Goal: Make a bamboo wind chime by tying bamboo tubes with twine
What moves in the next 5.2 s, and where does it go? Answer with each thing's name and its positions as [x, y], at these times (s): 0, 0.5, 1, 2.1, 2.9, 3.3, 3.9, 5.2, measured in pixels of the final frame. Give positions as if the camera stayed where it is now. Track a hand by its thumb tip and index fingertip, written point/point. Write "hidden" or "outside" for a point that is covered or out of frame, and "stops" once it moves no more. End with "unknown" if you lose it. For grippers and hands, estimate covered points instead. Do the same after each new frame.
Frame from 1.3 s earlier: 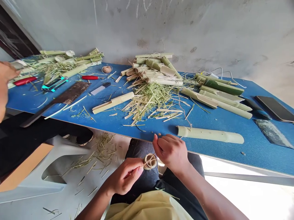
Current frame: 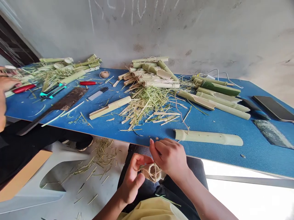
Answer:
bamboo tube tied with twine: [153, 173] [163, 170] [161, 160] [202, 196] [202, 196] outside [178, 167] [178, 167]
pale bamboo tube with drilled holes: [208, 137] [208, 137] [211, 138] [214, 142] [200, 144] [203, 145] [187, 141] [205, 143]
length of twine: [185, 125] [186, 144] [177, 143] [189, 136] [202, 125] [213, 127] [180, 133] [178, 134]
left hand: [146, 173]/[150, 164] [165, 174]/[165, 170] [162, 160]/[160, 161] [190, 143]/[190, 140] [182, 139]/[183, 141] [182, 139]/[184, 140] [181, 138]/[181, 140] [175, 137]/[178, 132]
right hand: [151, 140]/[157, 154] [198, 140]/[196, 137] [186, 128]/[183, 131] [197, 130]/[195, 138] [250, 105]/[224, 116] outside/[292, 92] [192, 133]/[185, 126] [177, 129]/[182, 134]

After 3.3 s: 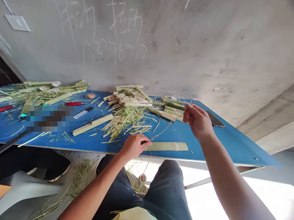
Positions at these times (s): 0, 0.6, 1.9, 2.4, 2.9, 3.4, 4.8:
bamboo tube tied with twine: [142, 180] [142, 157] stops
pale bamboo tube with drilled holes: [166, 147] [156, 145] [167, 145] stops
length of twine: [163, 131] [149, 139] [148, 140] [146, 139] stops
left hand: [151, 143]/[151, 144] [150, 143]/[150, 144] [145, 142]/[147, 138] [145, 142]/[146, 137] [145, 139]/[145, 137] stops
right hand: [186, 102]/[186, 109] [153, 137]/[151, 132] [147, 136]/[152, 140] [148, 136]/[150, 145] [147, 141]/[145, 144] [148, 139]/[146, 142] [149, 137]/[149, 143]

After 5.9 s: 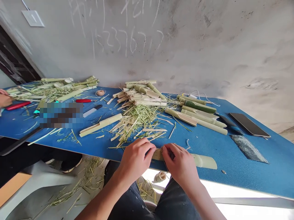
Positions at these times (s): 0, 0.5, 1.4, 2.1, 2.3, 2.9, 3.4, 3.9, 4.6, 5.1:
length of twine: [158, 150] [157, 154] [131, 152] [140, 142] [141, 142] [137, 142] [138, 142] [136, 145] [131, 143] [132, 143]
left hand: [153, 148]/[156, 147] [149, 150]/[145, 163] [100, 138]/[85, 149] [106, 119]/[92, 130] [105, 117]/[94, 128] [109, 120]/[99, 129] [108, 125]/[104, 132] [83, 113]/[84, 116] [71, 113]/[71, 118] [73, 115]/[71, 119]
right hand: [164, 147]/[164, 154] [164, 148]/[164, 156] [164, 154]/[155, 154] [164, 154]/[161, 155] [164, 154]/[162, 157] [164, 152]/[162, 154] [165, 155]/[163, 155] stops

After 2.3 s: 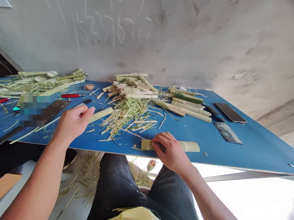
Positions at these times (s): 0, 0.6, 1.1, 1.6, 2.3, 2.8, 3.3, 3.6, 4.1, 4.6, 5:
length of twine: [131, 133] [127, 134] [129, 134] [127, 137] [122, 135] [123, 135] [123, 136] [125, 137] [151, 141] stops
left hand: [93, 111]/[82, 122] [98, 113]/[87, 123] [98, 119]/[94, 127] [69, 108]/[70, 111] [55, 108]/[56, 113] [58, 109]/[57, 114] [59, 110]/[58, 113] [113, 127]/[115, 127] [146, 142]/[147, 146] [148, 141]/[149, 145] [148, 140]/[149, 144]

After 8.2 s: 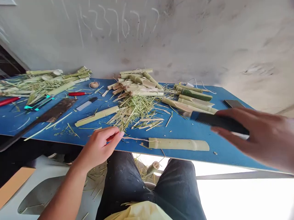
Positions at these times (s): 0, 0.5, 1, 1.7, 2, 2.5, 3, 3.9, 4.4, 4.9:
pale bamboo tube with drilled holes: [179, 144] [179, 144] [179, 144] [179, 144] [179, 144] [179, 144] [179, 144] [173, 138] [174, 139] [176, 141]
dark-handled utility knife: [216, 122] [174, 143] [172, 148] [188, 129] [182, 124] [193, 125] outside [231, 136] stops
length of twine: [134, 139] [140, 145] [142, 136] [167, 124] [164, 120] [170, 120] [171, 120] [161, 148] stops
left hand: [121, 133]/[112, 144] [134, 139]/[129, 149] [133, 133]/[129, 145] [169, 127]/[162, 135] [162, 124]/[162, 129] [167, 124]/[166, 127] [168, 126]/[166, 130] [111, 108]/[111, 111] [104, 102]/[103, 101] [110, 112]/[108, 109]
right hand: [219, 127]/[217, 115] [182, 153]/[182, 142] [179, 156]/[181, 147] [191, 133]/[197, 127] [183, 128]/[188, 123] [198, 129]/[202, 122] outside [178, 142]/[175, 134] [178, 142]/[176, 134] [181, 141]/[177, 137]

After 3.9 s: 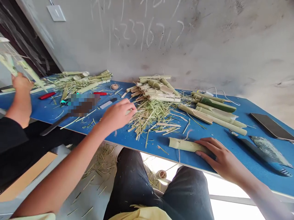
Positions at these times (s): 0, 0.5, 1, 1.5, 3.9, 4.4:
bamboo tube tied with twine: [161, 175] [161, 175] [161, 175] [161, 175] [108, 143] [118, 149]
pale bamboo tube with drilled holes: [193, 147] [197, 147] [203, 150] [202, 149] hidden [206, 134]
long notched bamboo tube: [118, 116] [118, 116] [119, 115] [116, 117] [88, 171] [141, 118]
length of twine: [179, 153] [179, 153] [179, 153] [179, 153] [193, 125] [173, 125]
left hand: [134, 110]/[133, 112] [126, 103]/[124, 102] [129, 113]/[127, 110] [126, 115]/[125, 110] [113, 153]/[129, 146] [148, 117]/[153, 116]

